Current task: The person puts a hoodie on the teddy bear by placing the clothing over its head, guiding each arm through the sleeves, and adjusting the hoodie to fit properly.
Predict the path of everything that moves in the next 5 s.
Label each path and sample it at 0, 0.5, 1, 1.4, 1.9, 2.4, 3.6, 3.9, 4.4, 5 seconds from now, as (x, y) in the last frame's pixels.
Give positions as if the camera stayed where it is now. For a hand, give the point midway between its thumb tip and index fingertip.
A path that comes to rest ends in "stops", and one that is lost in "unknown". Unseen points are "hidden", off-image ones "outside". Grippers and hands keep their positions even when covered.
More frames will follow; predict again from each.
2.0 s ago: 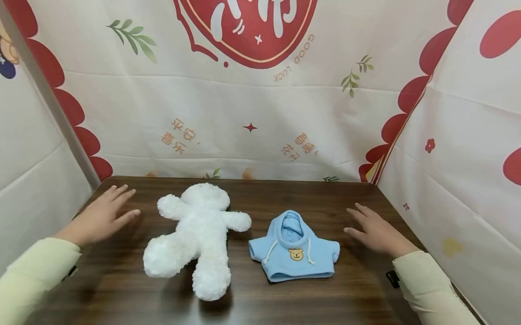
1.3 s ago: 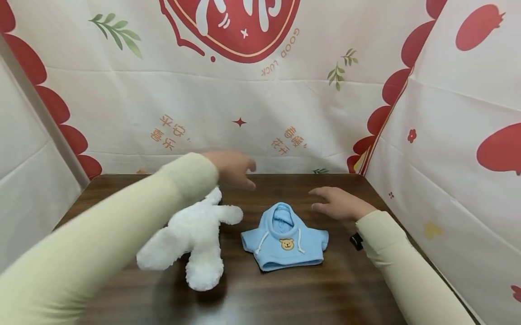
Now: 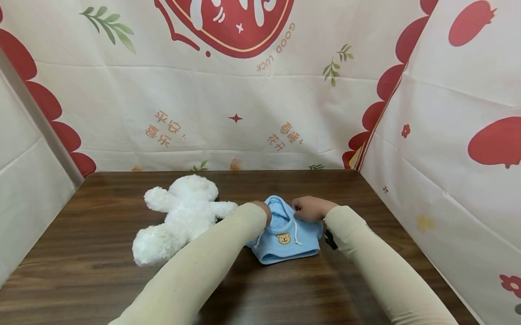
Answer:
white teddy bear: (188, 217) (188, 217) (188, 217) (188, 217) (188, 217) (183, 224) (236, 247) (237, 237) stops
light blue toy hoodie: (282, 233) (283, 226) (271, 183) (231, 172) (192, 197) (191, 199) (236, 214) (240, 187) (235, 163) (235, 181)
right hand: (304, 216) (305, 208) (298, 173) (262, 163) (224, 189) (229, 201) (273, 211) (278, 178) (269, 157) (266, 180)

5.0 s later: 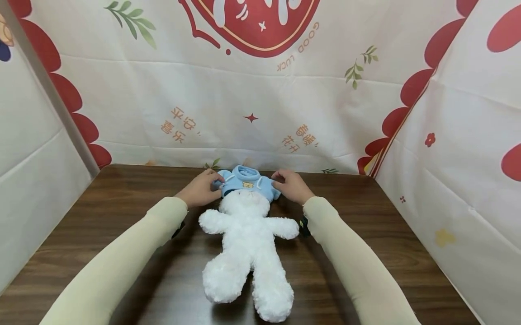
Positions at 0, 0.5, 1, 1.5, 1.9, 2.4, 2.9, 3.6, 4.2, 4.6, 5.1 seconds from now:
light blue toy hoodie: (247, 181) (243, 182) (243, 184) (243, 185) (241, 186) (247, 187) (245, 192) (246, 194) (248, 197) stops
left hand: (230, 186) (236, 200) (232, 208) (234, 207) (231, 207) (247, 208) (238, 213) (240, 215) (244, 220) (240, 226) (250, 218)
right hand: (279, 182) (268, 194) (269, 197) (268, 196) (271, 199) (269, 208) (271, 212) (270, 211) (275, 218) (272, 219) (268, 220)

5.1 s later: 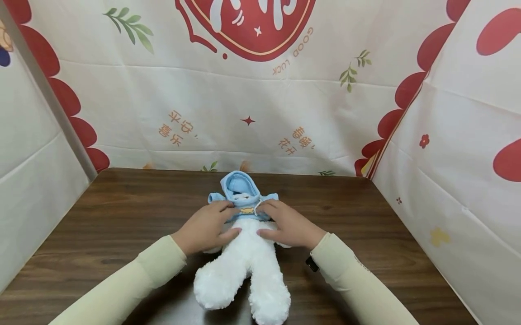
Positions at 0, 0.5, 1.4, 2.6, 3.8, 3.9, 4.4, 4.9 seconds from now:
white teddy bear: (248, 241) (247, 242) (245, 228) (254, 232) (253, 218) (245, 217) (237, 222) (245, 216)
light blue toy hoodie: (244, 202) (244, 203) (242, 194) (245, 191) (238, 178) (234, 181) (236, 185) (239, 176)
left hand: (247, 219) (249, 229) (249, 222) (258, 224) (229, 188) (237, 188) (234, 218) (249, 205)
right hand: (265, 222) (262, 229) (259, 222) (278, 216) (282, 197) (275, 207) (258, 220) (262, 203)

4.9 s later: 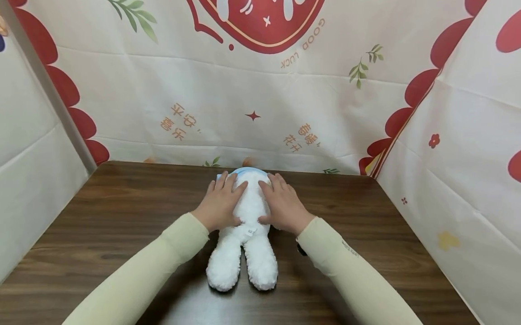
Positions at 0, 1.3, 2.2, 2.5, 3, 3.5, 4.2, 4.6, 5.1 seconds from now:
light blue toy hoodie: (243, 173) (242, 178) (243, 186) (242, 184) (243, 185) (243, 187) (248, 193) (249, 195) (248, 198)
left hand: (254, 203) (254, 203) (248, 208) (247, 209) (247, 210) (247, 215) (244, 214) (242, 219) (249, 206)
right hand: (267, 201) (263, 200) (263, 204) (263, 206) (262, 205) (264, 213) (269, 215) (267, 221) (261, 200)

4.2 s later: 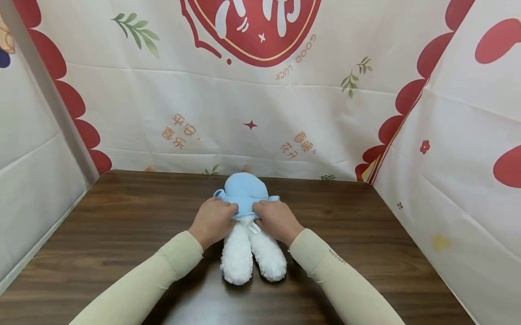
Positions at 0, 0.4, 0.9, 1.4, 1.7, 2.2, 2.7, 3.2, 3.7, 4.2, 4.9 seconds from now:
light blue toy hoodie: (246, 198) (247, 199) (246, 202) (245, 202) (246, 203) (246, 202) (246, 203) (244, 208) (246, 205) (244, 200) (243, 207)
left hand: (242, 218) (240, 223) (247, 210) (248, 212) (247, 218) (248, 214) (245, 220) (242, 222) (246, 212) (234, 222) (230, 235)
right hand: (266, 218) (264, 225) (258, 205) (260, 211) (263, 217) (261, 218) (261, 213) (261, 217) (264, 207) (264, 220) (268, 229)

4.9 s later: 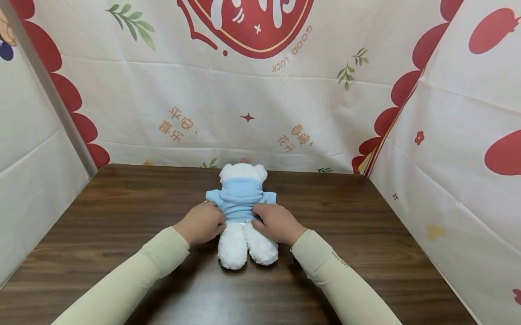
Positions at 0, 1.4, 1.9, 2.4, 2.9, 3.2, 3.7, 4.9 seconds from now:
white teddy bear: (243, 214) (250, 205) (261, 209) (254, 214) (255, 214) (250, 216) (244, 219) (241, 214)
light blue toy hoodie: (241, 200) (247, 182) (248, 184) (243, 185) (245, 185) (246, 190) (238, 194) (238, 190)
left hand: (228, 226) (246, 195) (247, 210) (247, 198) (245, 200) (247, 203) (236, 210) (238, 209)
right hand: (265, 221) (278, 190) (272, 189) (269, 196) (284, 200) (280, 202) (271, 204) (263, 211)

